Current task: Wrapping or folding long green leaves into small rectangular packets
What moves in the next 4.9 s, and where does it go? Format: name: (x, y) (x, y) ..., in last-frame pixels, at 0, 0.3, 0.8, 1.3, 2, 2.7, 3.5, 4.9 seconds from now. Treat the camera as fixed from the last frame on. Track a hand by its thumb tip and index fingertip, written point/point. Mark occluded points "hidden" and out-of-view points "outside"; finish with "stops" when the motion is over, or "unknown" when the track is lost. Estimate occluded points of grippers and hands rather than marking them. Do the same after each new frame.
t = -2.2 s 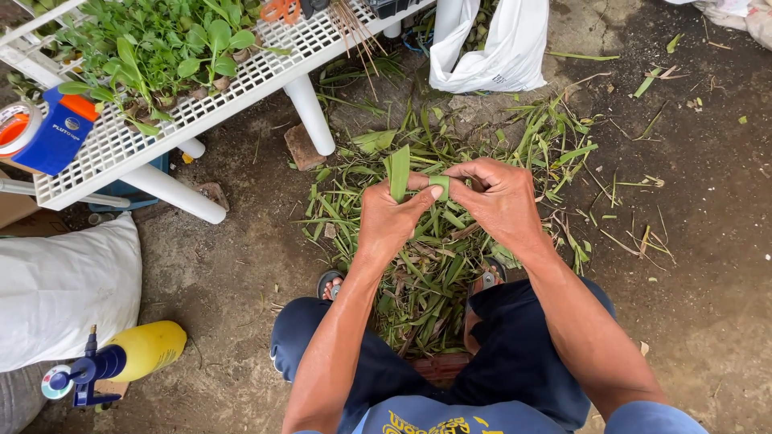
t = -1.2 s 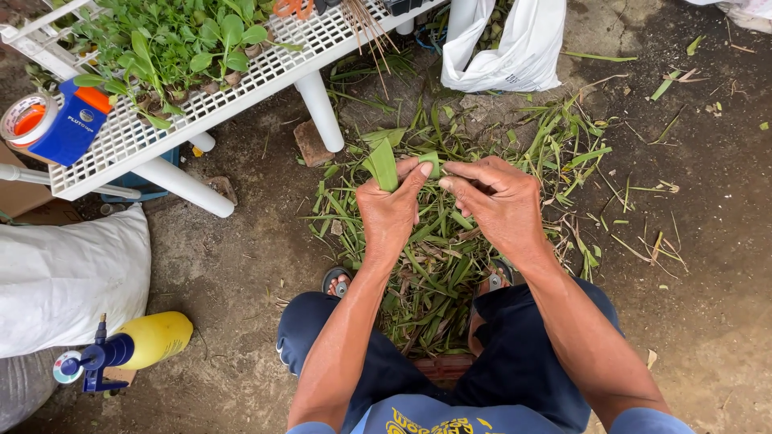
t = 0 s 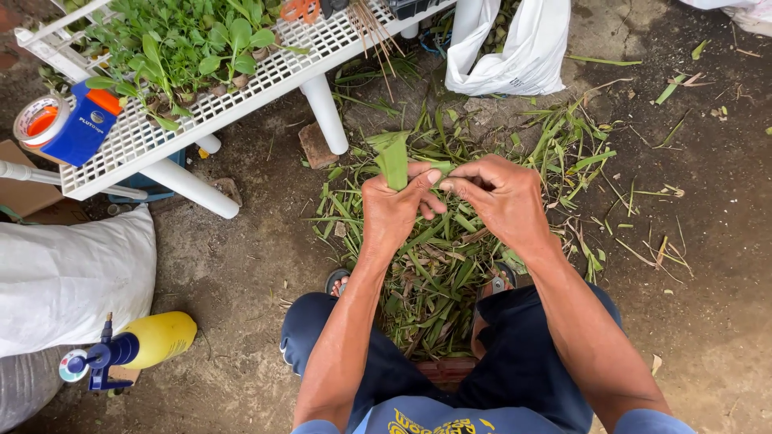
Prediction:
bunch of green leaf strips: (394, 164) (396, 164) (400, 166) (419, 178) (446, 195) (431, 183) (413, 168) (423, 193)
green leaf strip: hidden hidden hidden hidden hidden hidden (436, 153) (446, 174)
left hand: (436, 178)/(437, 166) (438, 192)/(445, 179) (435, 194)/(442, 183) (439, 185)/(446, 174) (427, 182)/(440, 177) outside (437, 172)/(429, 167) (451, 180)/(451, 181)
right hand: (456, 183)/(451, 179) (463, 185)/(451, 176) (459, 185)/(448, 182) (460, 181)/(456, 174) (440, 177)/(435, 176) (496, 137)/(488, 133) (471, 167)/(472, 148) (458, 165)/(456, 158)

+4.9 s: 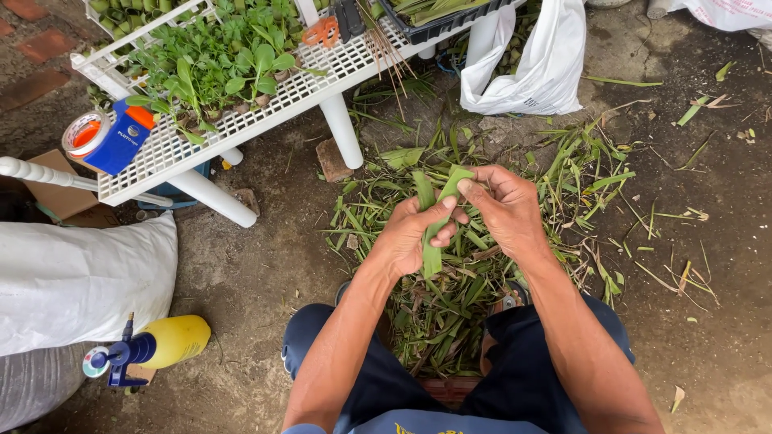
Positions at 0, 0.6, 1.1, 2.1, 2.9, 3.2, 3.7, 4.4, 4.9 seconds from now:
bunch of green leaf strips: (427, 211) (415, 183) (423, 190) (406, 176) (393, 176) (399, 176) (417, 186) (334, 161) (307, 147)
green leaf strip: (450, 193) (457, 195) (457, 206) (443, 198) (434, 182) (434, 182) (439, 179) (372, 153) (347, 137)
left hand: (454, 199)/(455, 200) (432, 184)/(447, 201) (456, 206)/(450, 204) (434, 183)/(443, 184) (436, 188)/(428, 179) (435, 186)/(428, 175) (437, 189)/(434, 180) (370, 156)/(369, 146) (348, 142)/(342, 135)
right hand: (462, 185)/(460, 178) (478, 166)/(489, 146) (474, 171)/(469, 156) (455, 194)/(452, 185) (457, 197)/(447, 182) (452, 199)/(448, 188) (445, 197)/(447, 187) (456, 175)/(449, 168) (410, 126)/(413, 118)

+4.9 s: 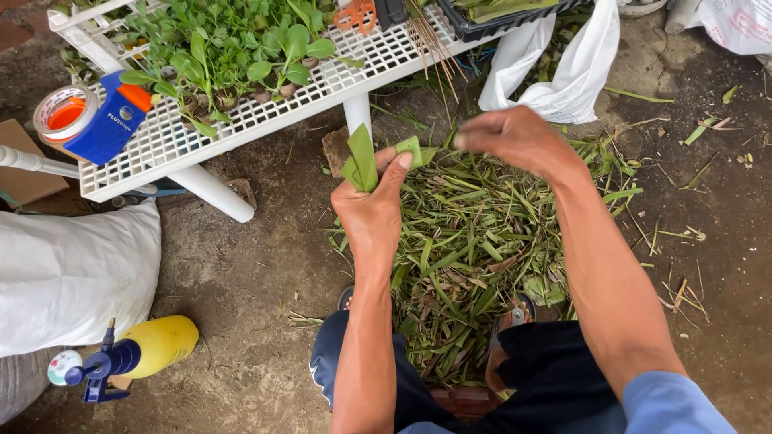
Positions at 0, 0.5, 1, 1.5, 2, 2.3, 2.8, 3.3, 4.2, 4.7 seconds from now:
bunch of green leaf strips: (361, 160) (356, 165) (363, 165) (361, 178) (434, 195) (459, 209) (453, 208) (463, 217) (457, 219) (482, 235)
green leaf strip: (409, 152) (399, 155) (407, 159) (412, 165) (487, 209) (509, 232) (503, 224) (512, 239) (502, 216) (507, 216)
thin brown stick: hidden (438, 48) (474, 49) (487, 212) (580, 219) (587, 229) (590, 229) (593, 229) (480, 282) hidden
left hand: (409, 158)/(404, 149) (398, 165)/(390, 154) (406, 168)/(396, 154) (412, 173)/(406, 164) (485, 214)/(475, 203) (508, 235)/(498, 220) (505, 226)/(495, 212) (508, 241)/(504, 230) (497, 224)/(493, 209) (493, 228)/(505, 219)
right hand: (466, 139)/(465, 128) (448, 63)/(454, 82) (497, 76)/(501, 86) (549, 222)/(542, 218) (709, 179)/(712, 174) (687, 188)/(689, 187) (692, 194)/(692, 188) (677, 184)/(680, 185) (524, 240)/(512, 223) (521, 233)/(507, 219)

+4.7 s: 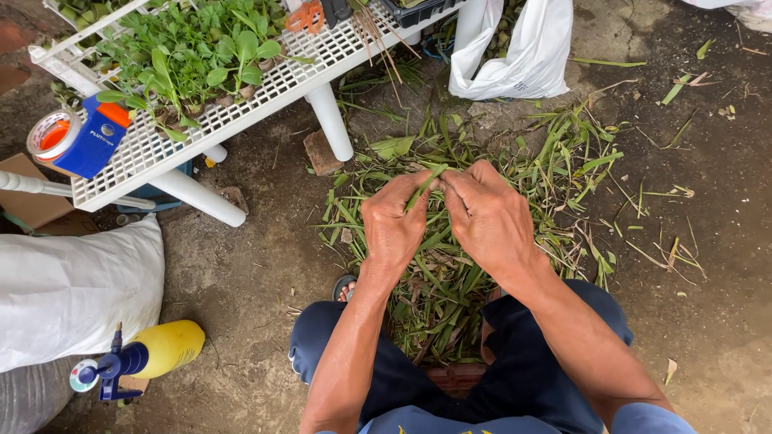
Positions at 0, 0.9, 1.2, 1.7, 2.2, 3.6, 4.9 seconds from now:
bunch of green leaf strips: (419, 192) (404, 181) (406, 184) (401, 178) hidden (402, 144) (428, 183)
green leaf strip: (439, 171) (451, 190) (452, 193) (447, 185) (444, 166) hidden hidden
left hand: (428, 184)/(436, 173) (450, 192)/(450, 190) (450, 198)/(450, 195) (448, 188)/(449, 186) (442, 181)/(445, 173) (413, 135)/(422, 121) (465, 202)/(459, 202)
right hand: (454, 185)/(441, 175) (478, 194)/(456, 187) (474, 197)/(457, 195) (470, 192)/(456, 185) (461, 178)/(453, 171) (542, 155)/(544, 141) (495, 172)/(485, 155)

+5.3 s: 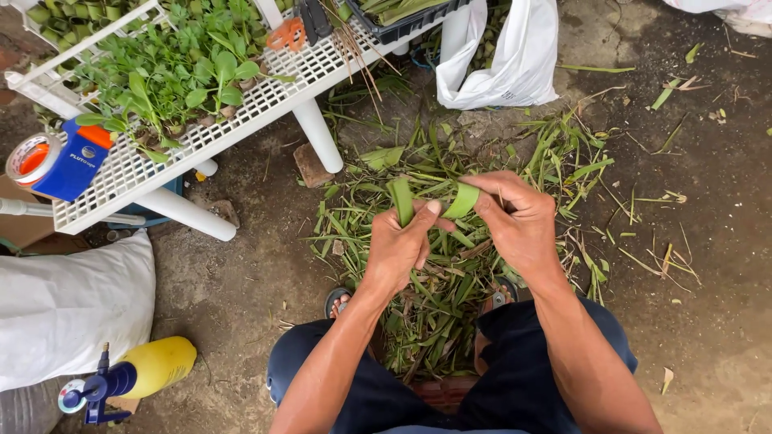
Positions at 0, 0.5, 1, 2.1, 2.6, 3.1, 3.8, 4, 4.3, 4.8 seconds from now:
bunch of green leaf strips: (402, 201) (407, 211) (386, 202) (380, 199) (412, 208) (388, 200) (393, 202) (392, 199) (452, 232) (370, 190)
green leaf strip: (462, 200) (450, 209) (438, 215) (424, 198) (433, 191) (438, 206) (441, 214) (442, 199) (441, 194) (407, 172)
left hand: (438, 207)/(446, 209) (435, 215)/(439, 191) (435, 213)/(425, 205) (421, 201)/(419, 188) (426, 205)/(430, 193) (438, 214)/(437, 204) (442, 220)/(439, 212) (442, 212)/(443, 202) (433, 214)/(439, 203) (406, 187)/(406, 181)
right hand: (472, 195)/(464, 181) (454, 211)/(456, 193) (451, 213)/(443, 202) (447, 216)/(438, 200) (446, 214)/(432, 204) (462, 216)/(448, 206) (459, 218)/(447, 212) (457, 211)/(447, 202) (453, 206)/(444, 200) (475, 173)/(471, 163)

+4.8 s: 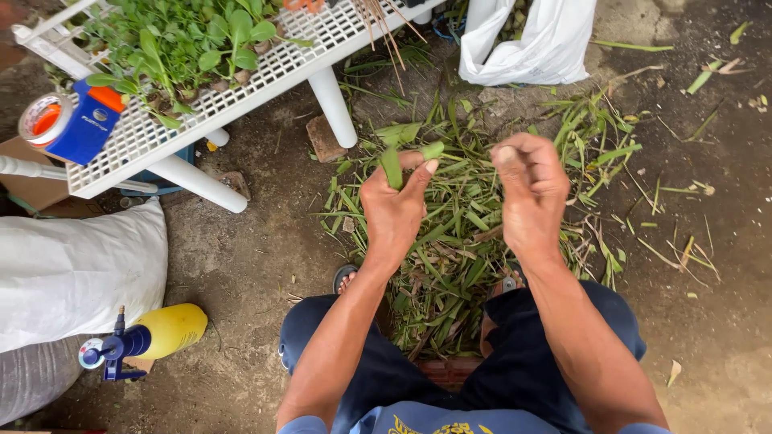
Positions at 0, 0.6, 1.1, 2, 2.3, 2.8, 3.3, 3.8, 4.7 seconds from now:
bunch of green leaf strips: (391, 168) outside (426, 190) (430, 208) (440, 208) (428, 204) (413, 192) (422, 200) (422, 193)
green leaf strip: (431, 151) outside hidden hidden hidden hidden hidden hidden hidden
green leaf strip: hidden hidden hidden hidden (450, 209) (463, 218) (470, 203) stops
left hand: (428, 166)/(429, 161) outside (453, 191)/(467, 196) (453, 218)/(463, 190) (463, 214)/(472, 198) (468, 218)/(464, 223) (452, 199)/(458, 195) (448, 204)/(457, 183) (463, 212)/(459, 203)
right hand: (503, 155)/(500, 144) (531, 148)/(525, 146) (544, 145)/(544, 141) (561, 149)/(555, 143) (524, 163)/(519, 160) (494, 189)/(481, 172) (472, 201)/(468, 187) (467, 202)/(466, 187) (474, 202)/(472, 194)

